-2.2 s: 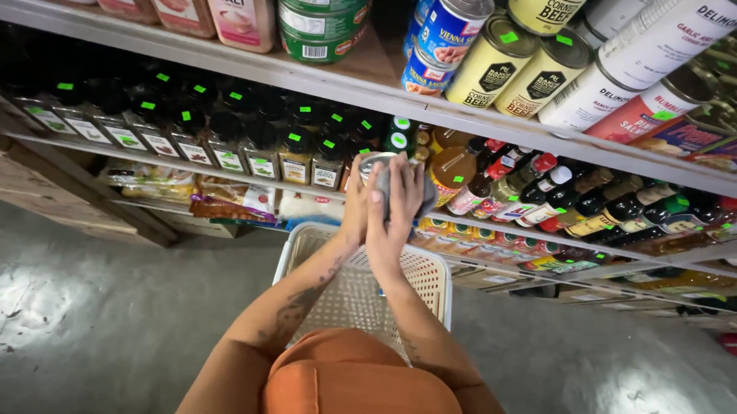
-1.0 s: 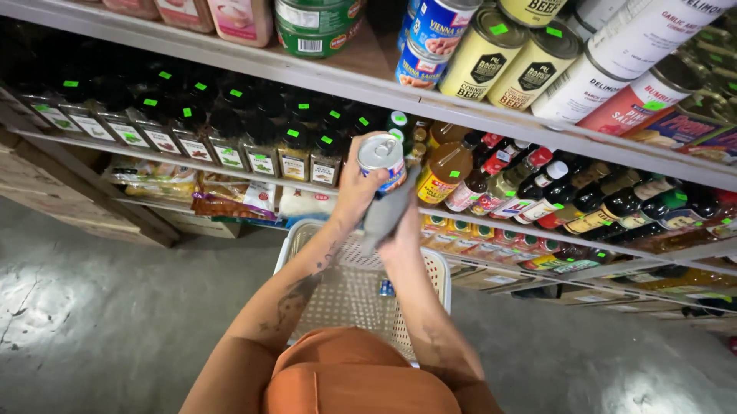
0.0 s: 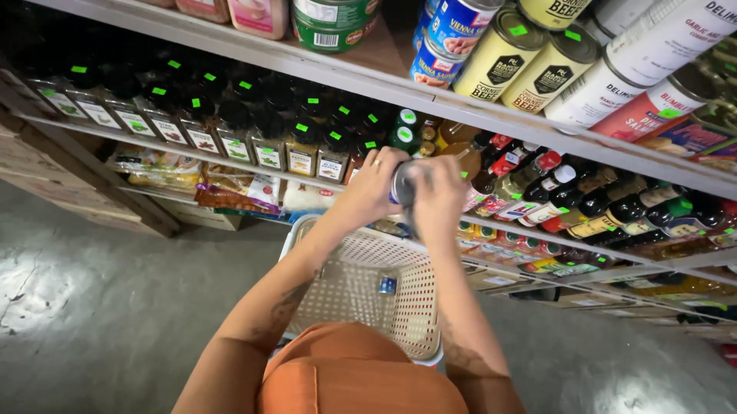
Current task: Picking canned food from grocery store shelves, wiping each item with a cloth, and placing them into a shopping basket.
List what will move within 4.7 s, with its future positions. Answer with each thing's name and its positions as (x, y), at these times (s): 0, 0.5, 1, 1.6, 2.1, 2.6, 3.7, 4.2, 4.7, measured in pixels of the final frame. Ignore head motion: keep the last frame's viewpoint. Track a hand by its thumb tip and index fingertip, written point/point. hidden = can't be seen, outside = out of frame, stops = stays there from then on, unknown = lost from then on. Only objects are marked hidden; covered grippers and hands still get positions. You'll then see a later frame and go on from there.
blue Vienna sausage can: (400, 183) (396, 171) (395, 167) (387, 166) (388, 179) (402, 168) (405, 190) (394, 178) (407, 159)
gray cloth: (411, 193) (417, 188) (433, 189) (393, 203) (396, 176) (424, 160) (420, 185) (432, 199) (445, 187)
left hand: (401, 204)/(402, 157) (399, 179)/(391, 148) (394, 178)/(387, 145) (405, 172)/(384, 141) (403, 193)/(402, 162) (382, 148)/(403, 146) (403, 214)/(404, 165) (402, 191)/(396, 158) (424, 179)/(407, 137)
right hand: (408, 178)/(414, 173) (440, 170)/(431, 150) (454, 170)/(435, 177) (430, 185)/(424, 172) (398, 164)/(402, 149) (418, 162)/(425, 139) (406, 182)/(412, 174) (422, 175)/(427, 166) (448, 179)/(448, 159)

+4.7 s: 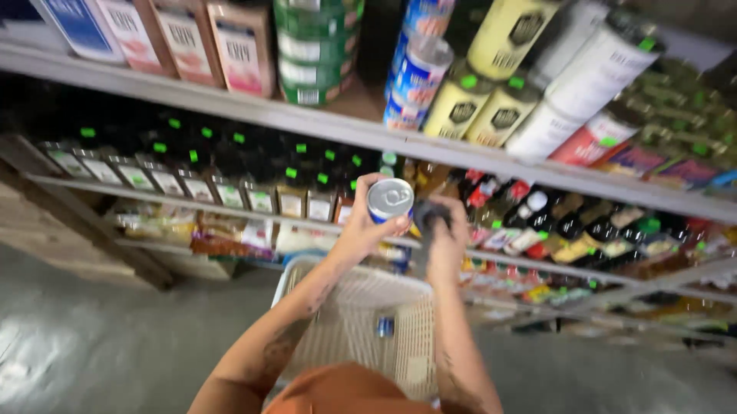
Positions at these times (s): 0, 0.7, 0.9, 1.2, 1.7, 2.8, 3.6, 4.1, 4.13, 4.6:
blue Vienna sausage can: (390, 204) (459, 13) (449, 25) (441, 33) stops
gray cloth: (428, 228) (476, 103) (462, 92) (455, 98) (451, 97) (448, 104) (476, 113) (455, 134) (443, 132) (418, 135)
left hand: (407, 221)/(389, 185) (462, 45)/outside (452, 48)/outside (445, 47)/outside (436, 50)/(407, 17) (388, 33)/(411, 43) (390, 33)/(402, 47) (404, 47)/(407, 32) (420, 64)/(399, 28) (440, 100)/(392, 39)
right hand: (430, 220)/(428, 202) (467, 58)/(485, 36) (455, 58)/(472, 46) (450, 65)/(466, 53) (440, 72)/(470, 47) (435, 80)/(468, 50) (464, 67)/(457, 75) (463, 93)/(463, 87) (451, 104)/(455, 96) (416, 115)/(436, 120)

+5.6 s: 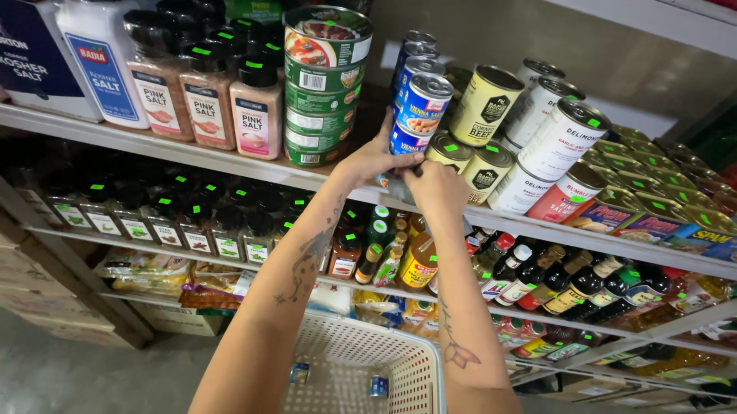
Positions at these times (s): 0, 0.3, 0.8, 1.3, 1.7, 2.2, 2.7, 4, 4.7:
gray cloth: (398, 187) (395, 194) (381, 306) (390, 368) (387, 381) (410, 332) (391, 274) (419, 263) (384, 264)
blue Vienna sausage can: (378, 386) (378, 386) (378, 386) (378, 386) (382, 381) (359, 337) (375, 284) (397, 253) (376, 274)
left hand: (421, 160)/(387, 109) (418, 166)/(383, 112) (364, 277)/(365, 254) (368, 394)/(365, 397) (365, 388)/(362, 388) (366, 341)/(355, 308) (376, 291)/(366, 252) (418, 266)/(387, 228) (356, 234)/(375, 250)
right hand: (399, 171)/(421, 175) (400, 179)/(417, 181) (377, 284)/(379, 285) (382, 376)/(382, 359) (380, 381)/(382, 350) (410, 309)/(415, 300) (378, 273)/(384, 265) (442, 249)/(422, 236) (385, 240)/(378, 232)

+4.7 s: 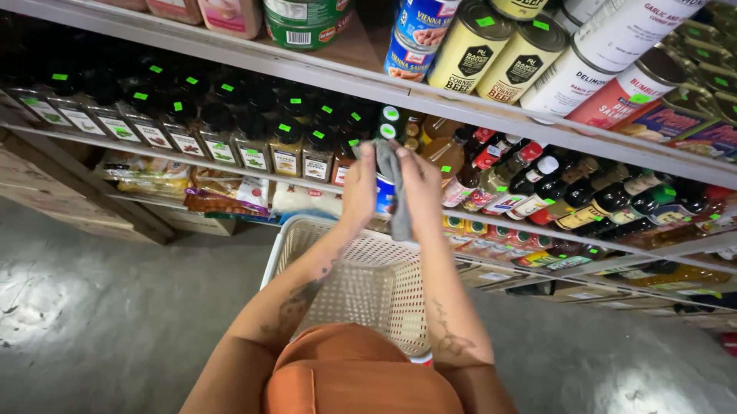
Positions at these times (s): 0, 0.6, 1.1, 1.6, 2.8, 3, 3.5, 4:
gray cloth: (394, 184) (408, 147) (431, 183) (411, 159) (423, 167) (394, 157) (408, 180) (387, 221)
blue Vienna sausage can: (385, 190) (387, 183) (395, 174) (395, 173) (400, 166) (396, 168) (388, 172) (402, 179)
left hand: (365, 149)/(385, 167) (378, 151)/(397, 149) (409, 198)/(392, 144) (398, 193)/(395, 147) (382, 149)/(406, 153) (400, 192)/(398, 157) (400, 182)/(390, 145) (421, 209)/(396, 148)
right hand: (397, 158)/(389, 148) (391, 176)/(395, 148) (445, 165)/(450, 159) (406, 179)/(407, 168) (451, 142)/(442, 157) (393, 160)/(398, 139) (414, 164)/(418, 145) (429, 168)/(405, 160)

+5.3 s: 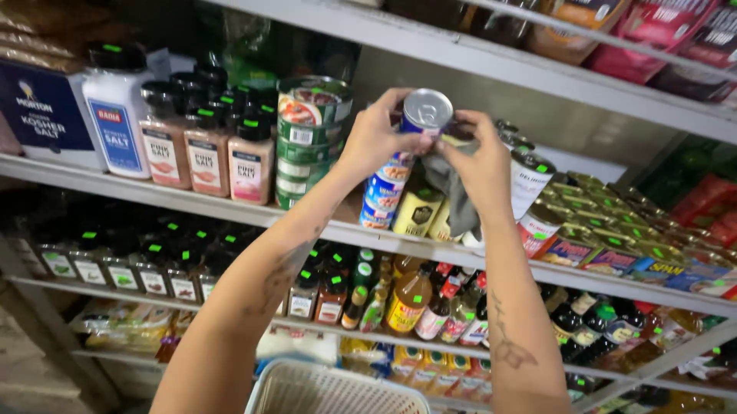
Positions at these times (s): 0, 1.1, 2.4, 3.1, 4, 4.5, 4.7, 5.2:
gray cloth: (454, 186) (436, 200) (438, 212) outside outside (377, 367) (360, 317) (373, 281)
blue Vienna sausage can: (424, 120) (405, 106) (410, 110) hidden hidden hidden hidden hidden
blue Vienna sausage can: hidden hidden hidden outside outside (333, 371) (340, 349) (359, 281)
left hand: (428, 147)/(414, 99) (410, 121)/(391, 90) (412, 125)/(392, 96) (316, 394)/(314, 397) outside (342, 395)/(332, 355) (356, 353)/(350, 316) (374, 304)/(361, 266)
right hand: (438, 150)/(456, 117) (426, 165)/(418, 131) (428, 172)/(426, 140) outside/(338, 408) (333, 413)/(338, 407) (395, 338)/(391, 335) (357, 319)/(359, 308) (368, 301)/(376, 286)

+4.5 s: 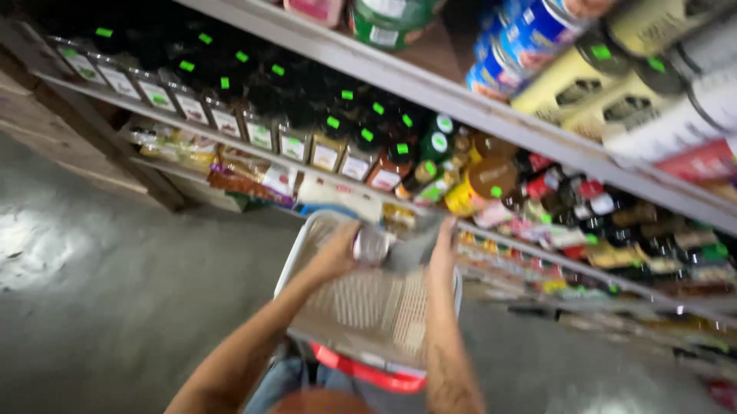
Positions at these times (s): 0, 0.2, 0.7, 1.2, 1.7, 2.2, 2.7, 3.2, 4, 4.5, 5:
gray cloth: (412, 247) (412, 210) (452, 199) (472, 220) (490, 198) (484, 214) (442, 205) (459, 227) (457, 225) (467, 239) (459, 271)
blue Vienna sausage can: (368, 245) (380, 234) (429, 187) (452, 207) (443, 186) (468, 198) (424, 171) (448, 191) (457, 202) (463, 224) (432, 201)
left hand: (374, 269)/(370, 230) (398, 244)/(401, 208) (438, 212)/(438, 167) (445, 217)/(457, 172) (438, 176)/(458, 172) (467, 197)/(455, 165) (432, 174)/(430, 148) (436, 173)/(442, 151) (447, 169)/(458, 177) (461, 239)/(465, 150) (442, 220)/(429, 154)
right hand: (439, 227)/(435, 219) (409, 213)/(412, 197) (439, 223)/(454, 205) (475, 230)/(468, 209) (467, 218)/(486, 183) (503, 217)/(504, 191) (456, 234)/(451, 204) (479, 219)/(487, 186) (511, 197)/(491, 191) (459, 219)/(471, 204) (491, 206)/(495, 197)

